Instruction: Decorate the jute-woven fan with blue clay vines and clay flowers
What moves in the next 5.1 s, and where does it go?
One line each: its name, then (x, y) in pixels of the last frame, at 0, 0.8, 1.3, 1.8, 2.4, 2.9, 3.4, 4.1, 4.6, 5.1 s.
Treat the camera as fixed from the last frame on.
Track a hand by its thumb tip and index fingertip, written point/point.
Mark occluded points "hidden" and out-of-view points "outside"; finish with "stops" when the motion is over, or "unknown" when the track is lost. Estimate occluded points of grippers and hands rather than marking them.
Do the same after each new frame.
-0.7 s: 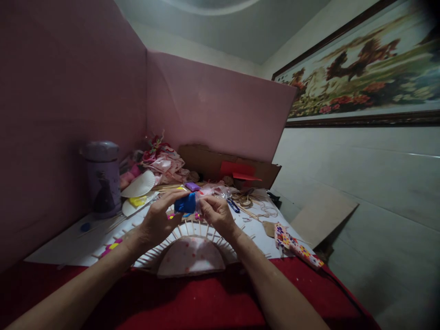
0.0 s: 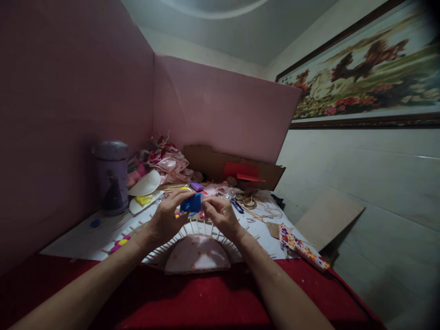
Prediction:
blue clay in clear plastic packet: (192, 204) (193, 206) (194, 206) (198, 194) (193, 199) (189, 200) (191, 202) (189, 205) (188, 205) (184, 205)
left hand: (188, 209)/(198, 195) (189, 210)/(200, 197) (188, 210)/(200, 197) (191, 207)/(191, 204) (192, 210)/(189, 220) (190, 213)/(186, 220) (188, 211)/(185, 220) (190, 213)/(187, 223) (194, 204)/(192, 197) (191, 200)/(186, 198)
right hand: (203, 203)/(201, 212) (206, 203)/(203, 208) (205, 204)/(205, 211) (208, 199)/(207, 205) (198, 210)/(195, 216) (198, 212)/(196, 216) (199, 211)/(192, 212) (201, 213)/(187, 204) (203, 209)/(196, 199) (198, 209)/(194, 206)

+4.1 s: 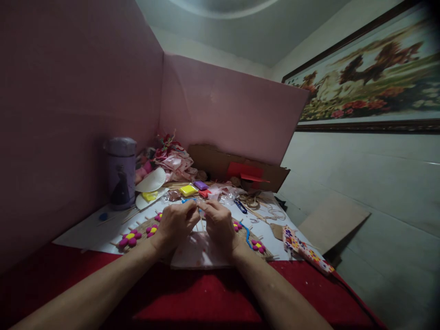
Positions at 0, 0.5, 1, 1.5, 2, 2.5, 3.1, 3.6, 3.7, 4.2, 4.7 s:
left hand: (196, 210)/(193, 220) (200, 201)/(198, 195) (198, 198)/(192, 196) (196, 196)/(190, 197) stops
right hand: (207, 211)/(193, 202) (209, 207)/(202, 196) (204, 207)/(200, 203) (207, 214)/(200, 198) (200, 211)/(197, 205) (201, 210)/(198, 199) (200, 211)/(198, 203) (199, 214)/(194, 204) (199, 215)/(194, 206) (197, 214)/(193, 201) (198, 212)/(196, 206)

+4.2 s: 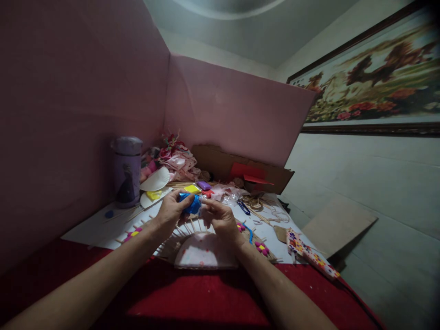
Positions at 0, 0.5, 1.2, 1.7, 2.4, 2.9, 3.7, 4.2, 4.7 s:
left hand: (200, 194)/(191, 195) (200, 195)/(191, 197) (198, 198)/(191, 202) (201, 198)/(193, 200) (202, 198)/(192, 199) (203, 206)/(198, 201) (202, 206)/(193, 201) (200, 201)/(194, 196) (199, 202)/(190, 197)
right hand: (202, 214)/(197, 200) (202, 212)/(200, 206) (199, 217)/(201, 212) (208, 211)/(201, 212) (203, 214)/(198, 206) (206, 213)/(201, 204) (201, 215)/(202, 214) (211, 201)/(211, 203) (203, 213)/(201, 206)

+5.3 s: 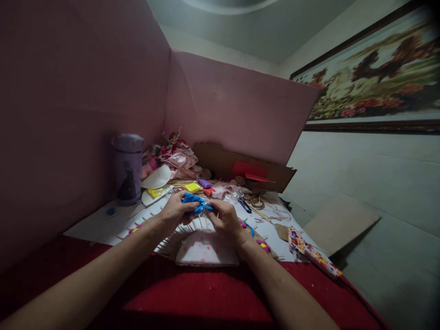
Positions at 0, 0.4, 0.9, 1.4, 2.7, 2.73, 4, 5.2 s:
small piece of blue clay: hidden hidden hidden (216, 205) (212, 205) (212, 206) (224, 201) hidden
left hand: (203, 202)/(193, 199) (200, 196)/(198, 190) (204, 202)/(199, 205) (199, 196)/(198, 195) (204, 202)/(198, 203) (204, 202)/(198, 204) (200, 199)/(197, 196) (201, 200)/(196, 193)
right hand: (205, 211)/(202, 209) (203, 208)/(203, 204) (203, 210)/(204, 212) (206, 204)/(209, 208) (202, 209)/(203, 204) (203, 209)/(203, 205) (213, 198)/(214, 203) (209, 199)/(210, 205)

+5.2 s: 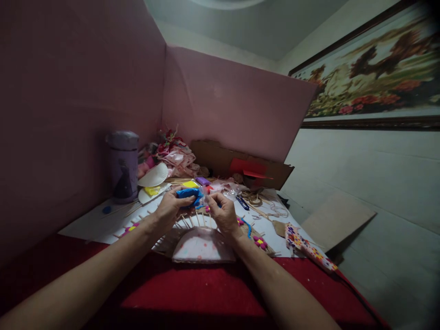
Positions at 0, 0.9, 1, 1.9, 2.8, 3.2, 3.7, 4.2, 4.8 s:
blue clay in clear plastic packet: (190, 195) (189, 195) (189, 195) (195, 200) (196, 199) (195, 199) (195, 200) (195, 201) (196, 204)
left hand: (198, 198)/(193, 191) (199, 197)/(194, 191) (199, 197)/(195, 192) (203, 200)/(200, 197) (204, 200)/(201, 198) (202, 197)/(199, 197) (203, 198)/(200, 199) stops
right hand: (206, 197)/(208, 203) (201, 205)/(199, 198) (201, 203)/(200, 200) (203, 204)/(202, 199) (203, 204)/(201, 197) (203, 203)/(200, 196) (200, 205)/(197, 198) (202, 205)/(199, 195) (209, 196)/(208, 204)

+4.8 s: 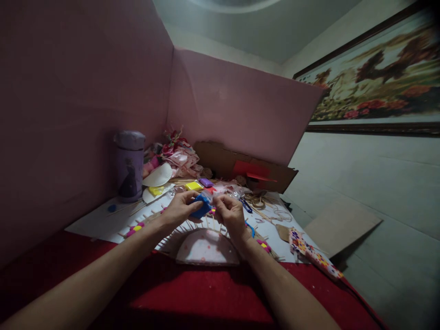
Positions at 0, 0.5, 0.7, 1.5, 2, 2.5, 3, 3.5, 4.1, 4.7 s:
left hand: (209, 201)/(205, 201) (206, 207)/(205, 203) (204, 210)/(204, 205) (205, 205)/(204, 203) (205, 205)/(202, 203) (207, 204)/(203, 203) (208, 204)/(205, 204) (209, 202)/(208, 206) (208, 202)/(206, 207) (204, 200)/(203, 201)
right hand: (214, 197)/(212, 206) (210, 209)/(205, 203) (208, 213)/(203, 203) (205, 209)/(208, 211) (205, 209)/(203, 203) (206, 205)/(207, 208) (207, 206)/(203, 200) (211, 212)/(207, 207) (206, 215)/(205, 209) (206, 211)/(203, 210)

